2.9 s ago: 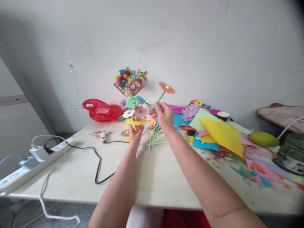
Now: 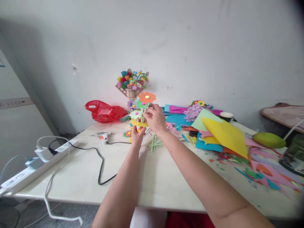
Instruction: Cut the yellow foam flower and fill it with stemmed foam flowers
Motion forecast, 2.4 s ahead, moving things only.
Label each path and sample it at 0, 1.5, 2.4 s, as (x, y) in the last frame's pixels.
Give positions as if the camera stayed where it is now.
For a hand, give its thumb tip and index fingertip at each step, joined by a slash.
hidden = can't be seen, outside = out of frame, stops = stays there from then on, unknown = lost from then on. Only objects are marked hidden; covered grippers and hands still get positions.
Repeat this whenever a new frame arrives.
orange foam flower on a green stem: (147, 98) (146, 115) (150, 111)
right hand: (144, 113)/(144, 115) (144, 117)/(146, 108) (147, 115)/(148, 112)

